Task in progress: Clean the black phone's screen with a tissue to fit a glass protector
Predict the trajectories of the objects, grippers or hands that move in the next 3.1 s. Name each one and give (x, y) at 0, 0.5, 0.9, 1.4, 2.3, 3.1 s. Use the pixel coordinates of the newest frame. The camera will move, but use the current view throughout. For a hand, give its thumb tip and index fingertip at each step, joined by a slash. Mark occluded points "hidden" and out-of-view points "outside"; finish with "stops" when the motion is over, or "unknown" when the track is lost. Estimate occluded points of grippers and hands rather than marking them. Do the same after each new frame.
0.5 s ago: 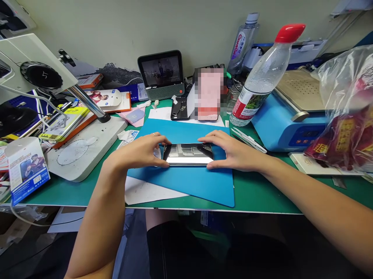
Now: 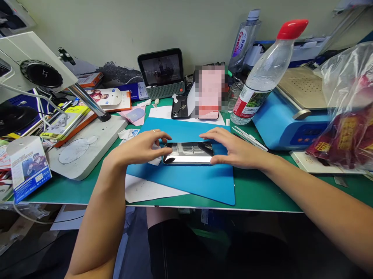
small white tissue: (156, 158) (157, 153) (173, 155) (218, 156) (216, 150) (166, 145)
left hand: (175, 148)/(172, 141) (158, 154)/(158, 156) (173, 150)/(169, 152) (215, 152)/(211, 145) (214, 146)/(209, 141) (167, 141)/(162, 144)
right hand: (208, 164)/(196, 137) (211, 157)/(198, 138) (213, 157)/(196, 138) (231, 136)/(201, 130) (224, 137)/(198, 137) (225, 134)/(198, 134)

